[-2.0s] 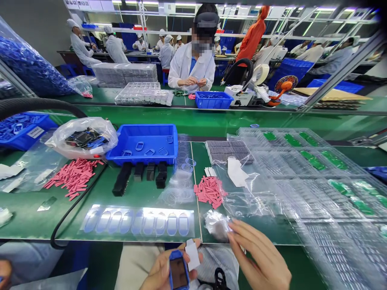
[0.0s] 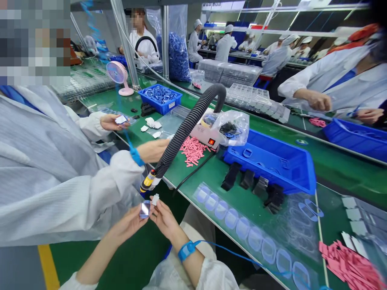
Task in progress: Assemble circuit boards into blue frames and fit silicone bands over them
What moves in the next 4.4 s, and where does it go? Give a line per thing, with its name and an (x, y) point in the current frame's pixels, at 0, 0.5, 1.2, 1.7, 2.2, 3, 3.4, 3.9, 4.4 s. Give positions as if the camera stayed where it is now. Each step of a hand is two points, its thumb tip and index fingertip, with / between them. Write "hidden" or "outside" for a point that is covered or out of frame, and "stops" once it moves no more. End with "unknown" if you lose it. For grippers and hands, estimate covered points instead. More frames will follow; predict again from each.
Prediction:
blue plastic frame with dark screen: (145, 210) (114, 219) (181, 227) outside outside outside outside outside outside
white backlight plate: (155, 200) (138, 197) (225, 262) outside outside outside outside outside outside
left hand: (142, 207)/(148, 200) (117, 222)/(117, 206) (181, 227)/(183, 213) outside outside outside outside outside outside
right hand: (156, 199)/(150, 198) (139, 196)/(131, 199) (239, 273)/(211, 247) outside outside outside outside outside/(386, 277) outside

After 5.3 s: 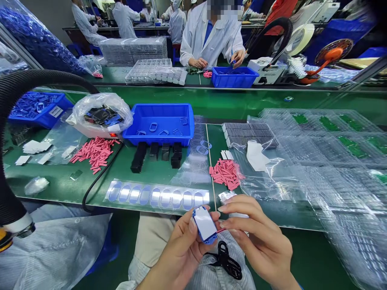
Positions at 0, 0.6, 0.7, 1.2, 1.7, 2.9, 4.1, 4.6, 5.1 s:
blue plastic frame with dark screen: (205, 225) (207, 225) (207, 225) (208, 222) (211, 227) (224, 231) (223, 234) (151, 199) (168, 219)
white backlight plate: (205, 223) (207, 224) (207, 223) (207, 221) (211, 226) (216, 231) (220, 234) hidden hidden
pink connector strip: (220, 230) (215, 236) (215, 236) (215, 233) (222, 235) hidden hidden hidden hidden
left hand: (196, 218)/(205, 208) (199, 220)/(205, 208) (200, 220)/(206, 208) (201, 220)/(208, 208) (201, 231)/(207, 209) (210, 243)/(237, 239) (211, 248)/(233, 242) (150, 194)/(154, 192) (164, 215)/(170, 209)
right hand: (234, 225)/(223, 226) (230, 230)/(216, 226) (230, 233)/(215, 228) (222, 235)/(213, 231) (219, 245)/(221, 221) (220, 237)/(223, 229) (225, 246)/(228, 231) (176, 249)/(167, 218) (206, 253)/(187, 223)

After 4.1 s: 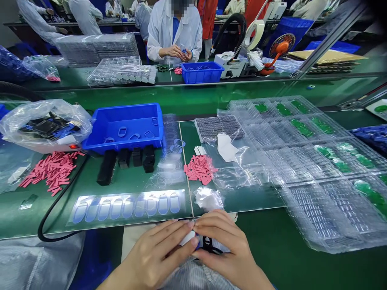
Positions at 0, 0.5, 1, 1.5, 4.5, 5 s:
blue plastic frame with dark screen: (190, 237) (116, 215) (134, 235) (137, 245) hidden hidden
blue oval lens cover: (175, 202) (175, 202) (175, 202) (178, 183) outside (81, 271)
left hand: (181, 254)/(198, 243) (112, 211)/(121, 206) (127, 232)/(139, 222) (129, 257)/(145, 240) unknown
right hand: (193, 249)/(194, 233) (144, 264)/(138, 231) (169, 264)/(154, 234) (180, 191)/(179, 180) outside unknown

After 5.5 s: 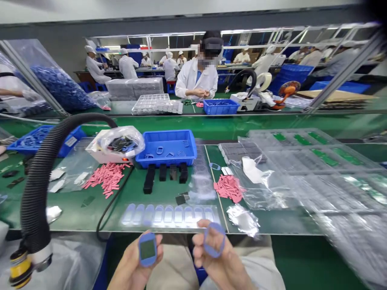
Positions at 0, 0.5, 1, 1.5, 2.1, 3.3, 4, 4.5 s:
blue plastic frame with dark screen: (148, 249) (227, 207) (226, 195) (224, 203) (224, 204) (226, 221) (228, 214) (228, 216)
blue oval lens cover: (214, 240) (268, 208) (265, 210) (228, 201) (226, 203) (225, 219) (228, 212) (227, 214)
left hand: (142, 242)/(147, 231) (220, 203)/(229, 195) (220, 190)/(226, 188) (223, 208)/(224, 199) (217, 212)/(223, 198) (227, 220)/(230, 218) (223, 216)/(227, 211) (229, 219)/(227, 217)
right hand: (225, 251)/(201, 228) (278, 206)/(255, 205) (269, 217)/(254, 201) (233, 213)/(233, 196) (227, 212)/(226, 197) (232, 224)/(228, 220) (234, 215)/(230, 204) (233, 220)/(232, 219)

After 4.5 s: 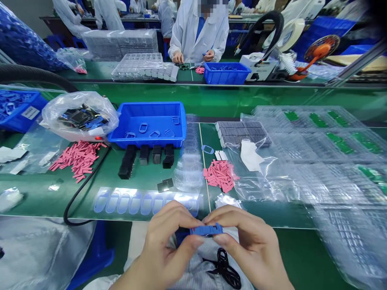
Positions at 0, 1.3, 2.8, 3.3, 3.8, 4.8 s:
blue plastic frame with dark screen: (206, 230) (211, 231) hidden hidden (221, 213) (200, 223)
green circuit board: hidden hidden hidden hidden (239, 173) (205, 223)
left hand: (206, 240)/(205, 233) (208, 233)/(210, 224) unknown
right hand: (213, 234)/(212, 235) (216, 230)/(217, 224) (319, 138)/(308, 134) (289, 108)/(294, 104) (250, 165)/(238, 161) (217, 237)/(205, 212)

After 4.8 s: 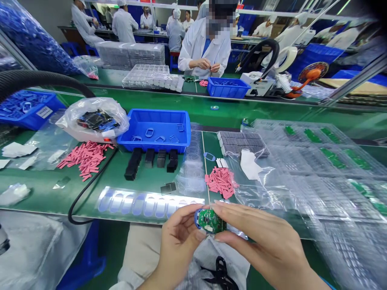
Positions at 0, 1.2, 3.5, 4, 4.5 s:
green circuit board: (210, 220) (214, 229) hidden hidden hidden
left hand: (206, 227)/(201, 206) (206, 227)/(208, 218) unknown
right hand: (221, 233)/(212, 207) (216, 228)/(211, 222) (214, 161)/(212, 156) (167, 196)/(167, 187) (166, 192)/(166, 191)

